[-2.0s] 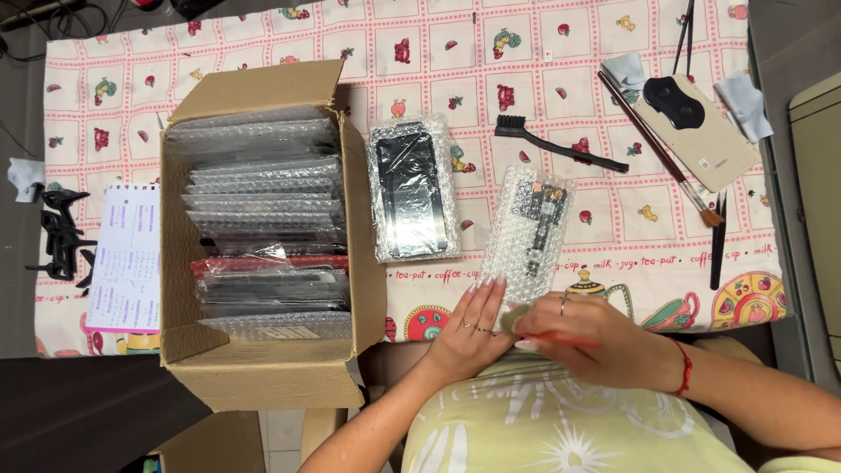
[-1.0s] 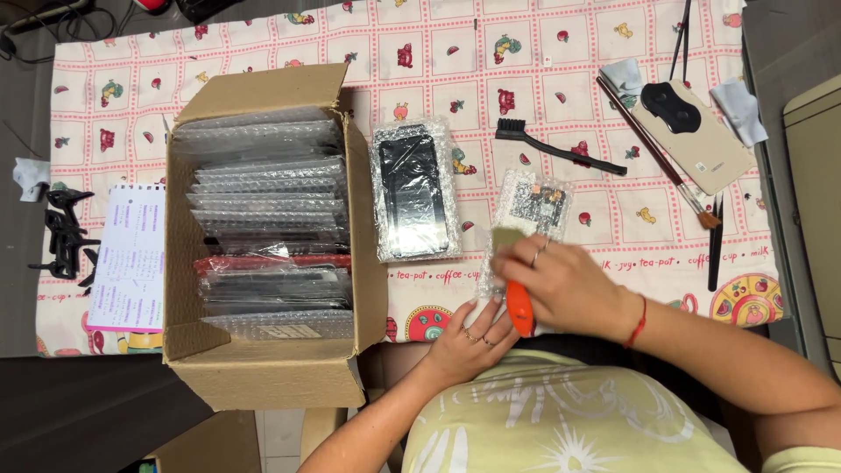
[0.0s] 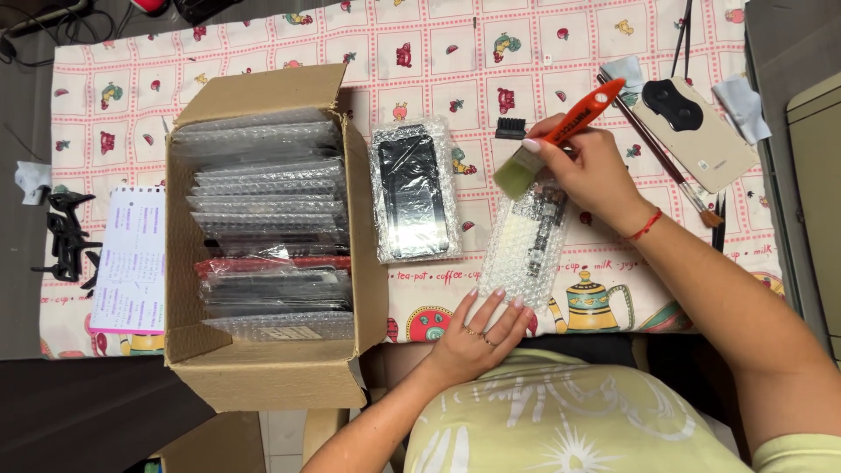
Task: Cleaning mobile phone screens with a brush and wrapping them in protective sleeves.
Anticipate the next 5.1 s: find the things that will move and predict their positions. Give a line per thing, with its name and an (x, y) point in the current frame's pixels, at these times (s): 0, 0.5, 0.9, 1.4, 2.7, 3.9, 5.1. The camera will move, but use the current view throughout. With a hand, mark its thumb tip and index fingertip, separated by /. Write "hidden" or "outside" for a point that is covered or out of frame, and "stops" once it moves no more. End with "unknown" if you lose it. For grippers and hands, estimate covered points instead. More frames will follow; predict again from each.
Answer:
orange-handled paintbrush: (559, 135) (519, 252) (520, 263) (593, 153) (601, 170) (538, 210) (599, 275)
bubble-wrapped phone screen with white label: (527, 242) (527, 238) (529, 234) (528, 239) (529, 239) (513, 230) (517, 230)
right hand: (531, 143)/(528, 132) (510, 253)/(507, 246) (498, 278)/(485, 274) (562, 158)/(558, 150) (564, 159)/(575, 145) (506, 213)/(500, 197) (572, 268)/(556, 264)

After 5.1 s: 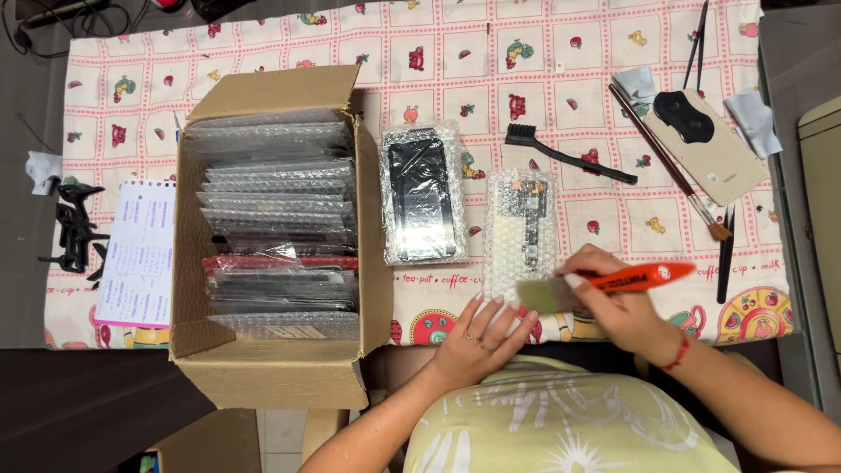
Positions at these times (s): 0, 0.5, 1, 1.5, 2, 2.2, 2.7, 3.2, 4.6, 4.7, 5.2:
orange-handled paintbrush: (602, 285) (604, 274) (576, 309) (630, 250) (578, 313) (590, 315) (564, 248) (566, 244) (637, 184) (613, 182) (565, 240)
bubble-wrapped phone screen with white label: (520, 238) (519, 238) (546, 255) (551, 253) stops
right hand: (575, 278)/(559, 273) (583, 262)/(560, 249) (553, 314)/(525, 299) (605, 239)/(569, 219) (556, 293)/(558, 307) (566, 296)/(588, 322) (541, 256)/(559, 263) (537, 232)/(542, 234) (624, 174)/(632, 208) (602, 170)/(613, 198) (540, 230)/(525, 249)

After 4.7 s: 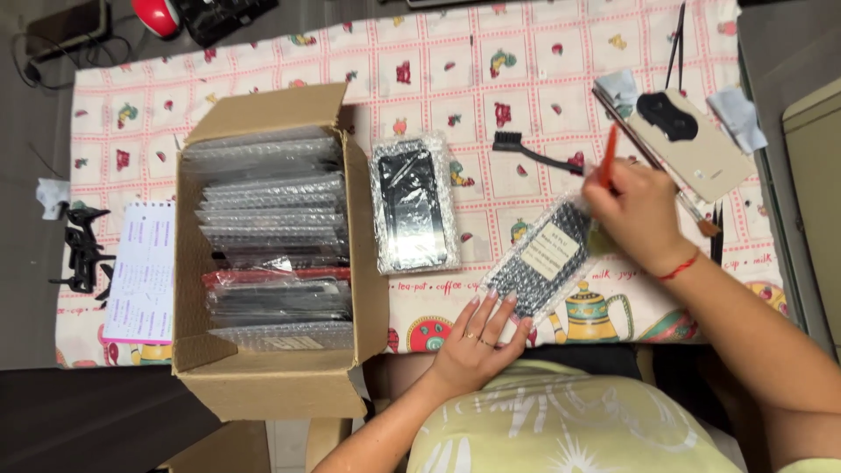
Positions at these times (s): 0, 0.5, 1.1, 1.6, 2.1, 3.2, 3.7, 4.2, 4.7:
orange-handled paintbrush: (603, 184) (556, 243) (644, 183) (563, 350) (633, 217) (640, 220) stops
bubble-wrapped phone screen with white label: (545, 258) (549, 255) (548, 256) (548, 258) (546, 259) (510, 221) (401, 208) (391, 214) (391, 214)
left hand: (526, 334)/(529, 322) (525, 333)/(527, 319) (527, 330)/(529, 318) (514, 337)/(519, 310) (516, 334)/(520, 316) (517, 339)/(518, 319) (505, 347)/(502, 329) (509, 348)/(511, 327) (506, 352)/(517, 329)
right hand: (591, 173)/(605, 200) (531, 234)/(518, 253) (621, 173)/(623, 185) (542, 361)/(541, 357) (609, 219)/(653, 219) (527, 217)/(521, 201) (420, 196)/(433, 185) (332, 218)/(346, 209) (312, 234)/(325, 217)

